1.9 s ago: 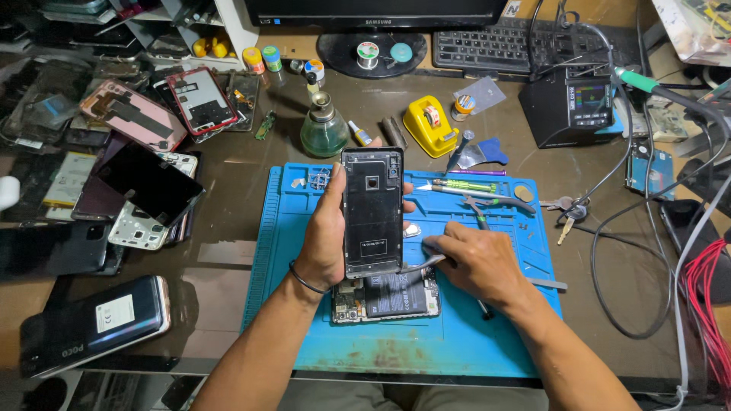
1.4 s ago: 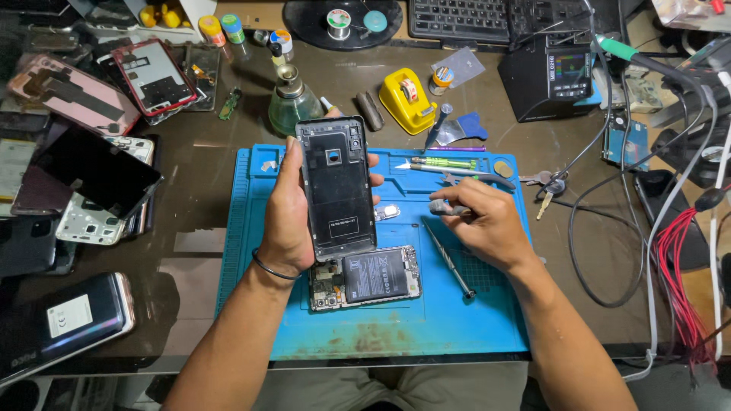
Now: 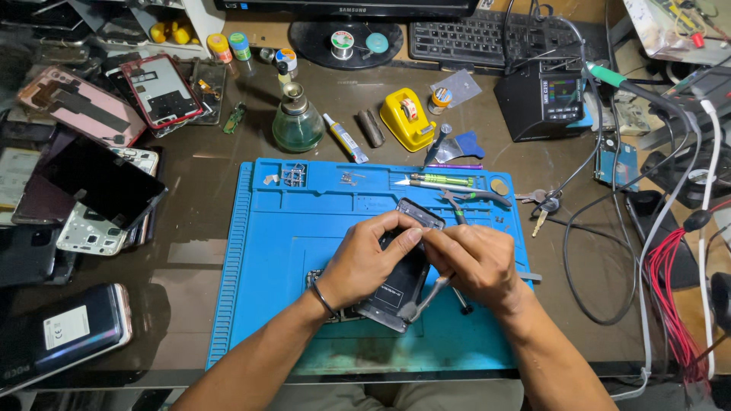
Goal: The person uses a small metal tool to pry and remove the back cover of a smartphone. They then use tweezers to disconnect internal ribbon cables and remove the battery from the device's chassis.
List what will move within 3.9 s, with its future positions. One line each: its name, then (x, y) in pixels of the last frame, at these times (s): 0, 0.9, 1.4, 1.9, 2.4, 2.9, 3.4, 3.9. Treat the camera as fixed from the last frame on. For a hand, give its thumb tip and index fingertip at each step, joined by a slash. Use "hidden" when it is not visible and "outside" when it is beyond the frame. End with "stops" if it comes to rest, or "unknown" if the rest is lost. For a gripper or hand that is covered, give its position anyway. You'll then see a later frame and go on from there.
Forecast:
small cleaning brush: (432, 295) (461, 277) (476, 273) (513, 263) (468, 289) (468, 286) (467, 280) (523, 223)
right hand: (428, 232)/(422, 237) (428, 230)/(424, 229) (444, 222)/(445, 220) (482, 209)/(483, 206) (430, 231)/(431, 229) (433, 233)/(433, 235) (431, 236)/(429, 234) (465, 212)/(459, 216)

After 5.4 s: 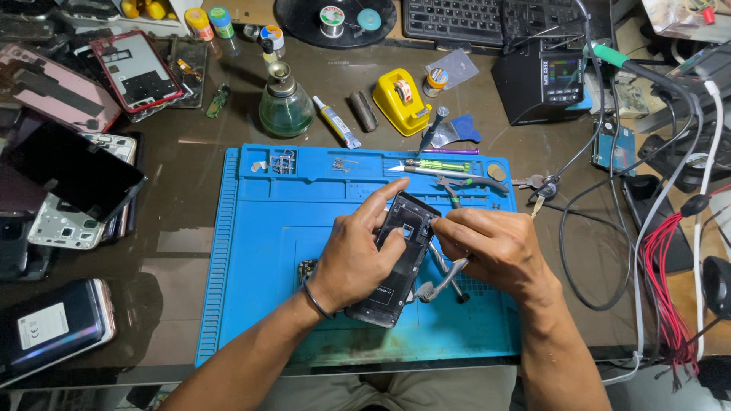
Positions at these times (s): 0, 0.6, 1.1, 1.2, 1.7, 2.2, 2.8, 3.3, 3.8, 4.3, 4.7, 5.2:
black phone back cover: (394, 260) (394, 262) (397, 256) (397, 255) (404, 253) (407, 259) (406, 256) (409, 256) (407, 254) (406, 253) (408, 250) (417, 263)
small cleaning brush: (451, 274) (442, 278) (482, 260) (495, 245) (497, 231) (454, 254) (467, 254) (440, 261) (448, 262) (442, 252) (501, 226) (489, 213)
left hand: (397, 233)/(408, 182) (391, 230)/(400, 185) (396, 225)/(404, 176) (399, 224)/(405, 174) (401, 225)/(404, 177) (401, 231)/(405, 182) (398, 227)/(400, 179) (400, 229)/(400, 179) (397, 226)/(395, 176) (398, 226)/(396, 176) (399, 224)/(395, 173) (404, 231)/(391, 202)
right hand: (441, 229)/(436, 232) (446, 230)/(433, 230) (459, 212)/(449, 203) (459, 209)/(452, 202) (445, 205)/(446, 201) (437, 219)/(431, 219) (445, 213)/(435, 213) (441, 213)/(430, 212) (442, 212)/(430, 212) (438, 209)/(430, 209) (468, 193)/(459, 190) (435, 222)/(431, 213)

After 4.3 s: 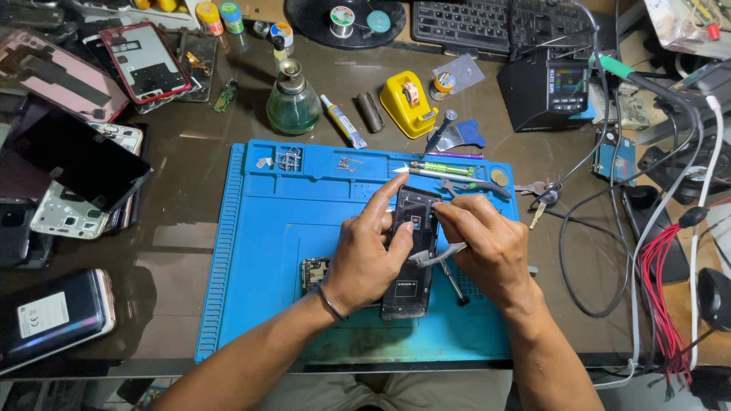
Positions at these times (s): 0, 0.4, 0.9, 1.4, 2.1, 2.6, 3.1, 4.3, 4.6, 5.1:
black phone back cover: (410, 253) (411, 251) (419, 264) (426, 275) (432, 276) (432, 276) (433, 278) (432, 282) stops
small cleaning brush: (445, 253) (505, 230) (492, 216) (474, 229) (470, 230) (465, 233) (462, 235) (468, 228) stops
left hand: (402, 226)/(402, 177) (404, 224)/(402, 174) (408, 232)/(396, 202) (414, 230)/(416, 223) (413, 230)/(415, 228) (413, 232)/(415, 229) (414, 232)/(419, 232) (415, 232)/(423, 225) stops
right hand: (442, 211)/(435, 210) (473, 195)/(464, 192) (439, 224)/(434, 215) (425, 237)/(422, 231) (426, 230)/(424, 237) (425, 230)/(426, 238) (425, 231)/(429, 240) (423, 231)/(421, 236) stops

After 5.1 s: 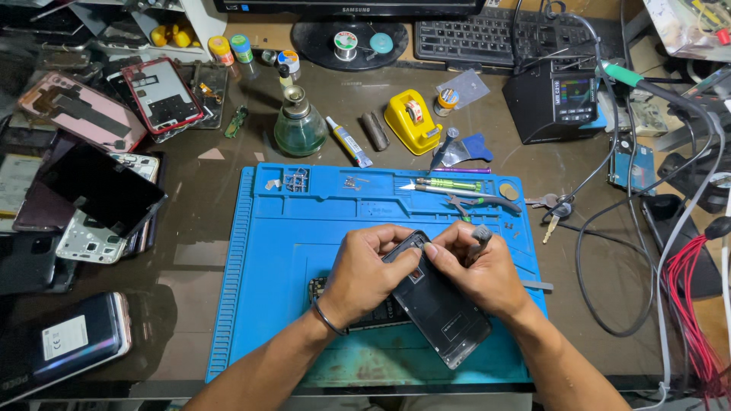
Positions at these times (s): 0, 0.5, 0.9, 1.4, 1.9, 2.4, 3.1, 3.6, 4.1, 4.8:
black phone back cover: (435, 300) (437, 302) (434, 304) (431, 306) (428, 308) (428, 310) (418, 306) (422, 303) (425, 304) (426, 298)
small cleaning brush: (477, 245) (475, 249) (475, 243) (470, 243) (470, 239) (473, 240) (468, 240) (469, 242) (458, 246) (465, 237)
right hand: (428, 246)/(428, 250) (427, 250)/(428, 254) (427, 251)/(429, 256) (424, 252)/(429, 259) (426, 251)/(428, 260) (423, 252)/(430, 261) (420, 253)/(425, 261) (427, 249)/(425, 257) (428, 246)/(447, 262) (425, 235)/(428, 255)

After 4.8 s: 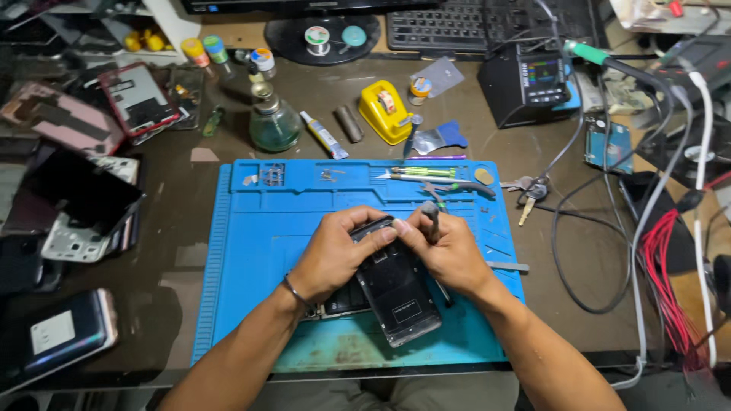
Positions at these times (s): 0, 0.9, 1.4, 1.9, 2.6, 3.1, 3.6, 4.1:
black phone back cover: (395, 282) (225, 261) (243, 266) (242, 258) stops
opened phone chassis with battery: (346, 299) (346, 299) (346, 299) (346, 299) (345, 294) (346, 271) (334, 282) (350, 297)
small cleaning brush: (432, 221) (430, 232) (430, 227) (431, 230) (430, 230) (407, 219) stops
left hand: (396, 231)/(397, 222) (280, 234)/(286, 216) (284, 240)/(287, 221) (364, 315)/(354, 261) (365, 304)/(368, 249) (374, 250)/(364, 230) (364, 259)/(378, 242) (377, 277)/(402, 242)
right hand: (394, 221)/(397, 241) (421, 215)/(425, 217) (434, 238)/(433, 225) (431, 243)/(429, 230) (427, 232)/(428, 221) (392, 248)/(387, 230) (379, 253)/(379, 230) (379, 242)/(376, 236)

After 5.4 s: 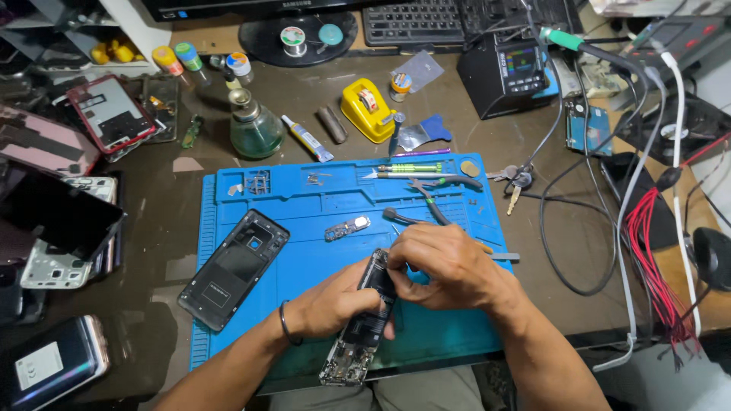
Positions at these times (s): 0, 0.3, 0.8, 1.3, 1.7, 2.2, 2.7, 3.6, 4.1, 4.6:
opened phone chassis with battery: (363, 319) (324, 314) (295, 328) (285, 355) (292, 317) (303, 306) (278, 284) (283, 263) (291, 249) (290, 248)
silver precision screwdriver: (396, 231) (396, 231) (396, 231) (396, 231) (396, 231) (396, 231) (396, 231) (396, 231) (447, 268) (370, 296)
left hand: (380, 306)/(390, 292) (384, 282)/(390, 278) (376, 284)/(393, 278) (382, 289)/(395, 320) (339, 226)/(390, 253) (333, 223)/(389, 231) (305, 209)/(353, 196) (303, 203)/(336, 201) (334, 226)/(340, 198) (330, 220)/(333, 201)
right hand: (391, 262)/(396, 266) (380, 250)/(386, 248) (370, 255)/(362, 248) (352, 261)/(353, 260) (378, 259)/(375, 250) (376, 255)/(375, 246) (337, 298)/(338, 288) (401, 274)/(410, 259) (450, 273)/(455, 271) (364, 306)/(391, 295)

